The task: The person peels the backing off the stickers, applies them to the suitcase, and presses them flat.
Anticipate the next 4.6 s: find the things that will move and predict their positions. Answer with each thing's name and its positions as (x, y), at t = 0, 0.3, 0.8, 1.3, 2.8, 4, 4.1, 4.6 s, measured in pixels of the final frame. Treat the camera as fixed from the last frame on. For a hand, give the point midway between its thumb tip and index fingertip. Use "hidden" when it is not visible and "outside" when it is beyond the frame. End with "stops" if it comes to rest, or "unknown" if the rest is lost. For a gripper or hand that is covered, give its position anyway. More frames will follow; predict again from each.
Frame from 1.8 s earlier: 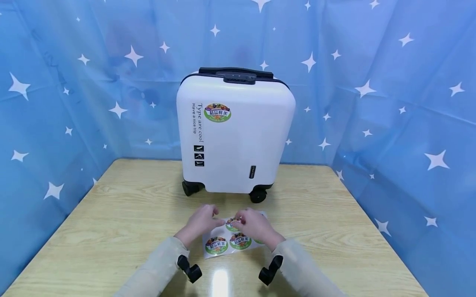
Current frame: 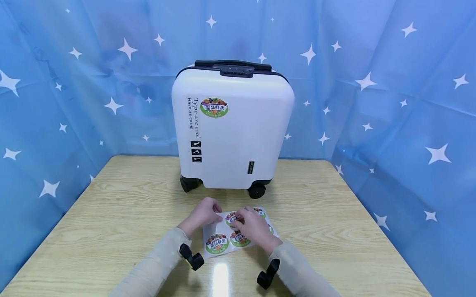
white sticker backing sheet: (237, 231) (237, 230) (239, 224) (240, 220) (239, 218) (235, 217) (234, 217) (228, 220)
oval fruit sticker: (234, 219) (234, 219) (235, 211) (237, 206) (240, 204) (242, 203) (242, 203) (247, 202)
left hand: (228, 217) (229, 215) (230, 210) (232, 207) (230, 207) (224, 206) (223, 206) (216, 207)
right hand: (238, 222) (236, 219) (236, 215) (236, 213) (242, 213) (254, 209) (254, 209) (260, 206)

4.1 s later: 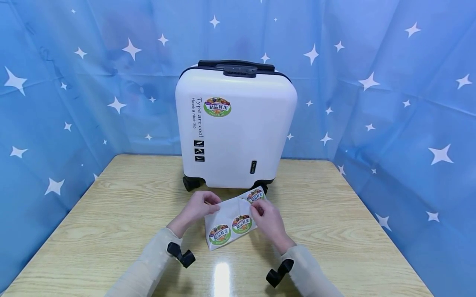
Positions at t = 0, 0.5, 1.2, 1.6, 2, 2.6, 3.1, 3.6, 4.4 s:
white sticker backing sheet: (237, 216) (230, 219) (227, 229) stops
oval fruit sticker: (245, 202) (249, 201) (251, 197) (248, 197) (245, 194) (241, 193) (236, 198) (233, 196) (232, 198)
left hand: (226, 205) (218, 206) (216, 208) (223, 203) (229, 198) (236, 193) (236, 191) (236, 194) (232, 194)
right hand: (257, 208) (262, 205) (263, 204) (260, 203) (258, 202) (254, 201) (247, 206) (243, 209) (246, 204)

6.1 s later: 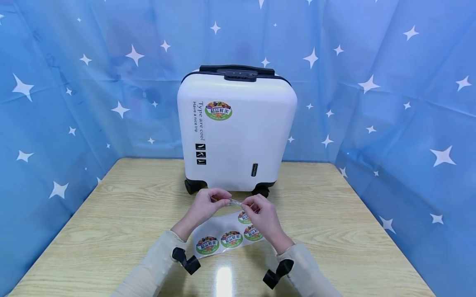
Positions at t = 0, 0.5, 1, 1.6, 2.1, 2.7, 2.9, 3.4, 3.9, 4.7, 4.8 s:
oval fruit sticker: (235, 202) (235, 201) (238, 197) (239, 193) (239, 187) (240, 182) (240, 181) (240, 175) (243, 167) (244, 155) (244, 153)
left hand: (236, 199) (235, 197) (236, 196) (234, 192) (234, 188) (234, 183) (234, 182) (234, 175) (236, 166) (238, 154) (237, 152)
right hand: (249, 206) (250, 204) (254, 198) (257, 194) (256, 189) (257, 183) (257, 182) (258, 176) (261, 168) (264, 156) (264, 154)

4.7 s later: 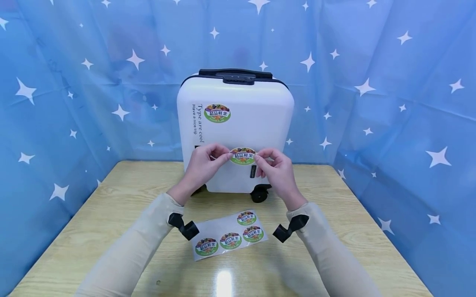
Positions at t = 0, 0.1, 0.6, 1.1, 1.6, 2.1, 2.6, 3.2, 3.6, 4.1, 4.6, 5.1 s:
oval fruit sticker: (242, 156) (243, 154) (244, 147) (245, 139) (246, 131) (247, 125) (247, 118) (247, 114) stops
left hand: (236, 155) (236, 153) (238, 146) (239, 137) (240, 129) (241, 122) (240, 115) stops
right hand: (262, 157) (262, 155) (263, 147) (265, 138) (265, 131) (266, 125) (265, 119) (264, 115) stops

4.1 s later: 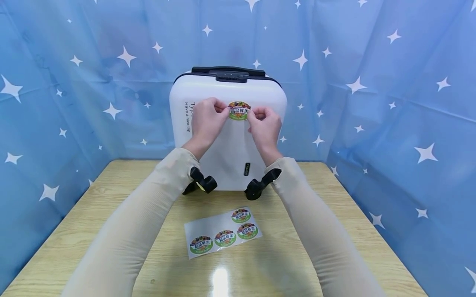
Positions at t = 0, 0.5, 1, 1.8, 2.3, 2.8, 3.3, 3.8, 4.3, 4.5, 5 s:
left hand: (233, 108) (233, 107) (231, 110) (229, 114) (235, 124) (240, 155) (233, 161) (229, 169) (226, 173) (226, 175) (225, 181)
right hand: (256, 111) (256, 111) (258, 113) (259, 119) (248, 112) (239, 106) (242, 107) (243, 120) (236, 110) (235, 114) (247, 111)

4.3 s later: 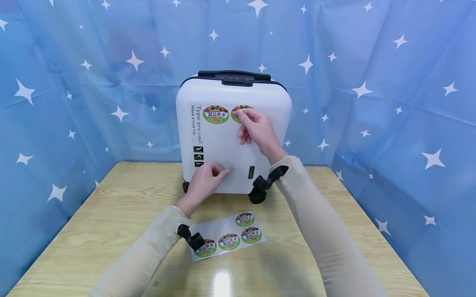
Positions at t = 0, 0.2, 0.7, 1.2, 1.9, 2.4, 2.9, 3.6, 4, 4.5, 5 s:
left hand: (231, 175) (231, 178) (230, 183) (228, 189) (227, 191) (227, 193) (228, 194) (230, 198) (233, 203) (232, 208) (235, 214)
right hand: (242, 113) (241, 117) (253, 114) (256, 132) (255, 151) (255, 164) (252, 176) (252, 191) (252, 198) (255, 210) (257, 218)

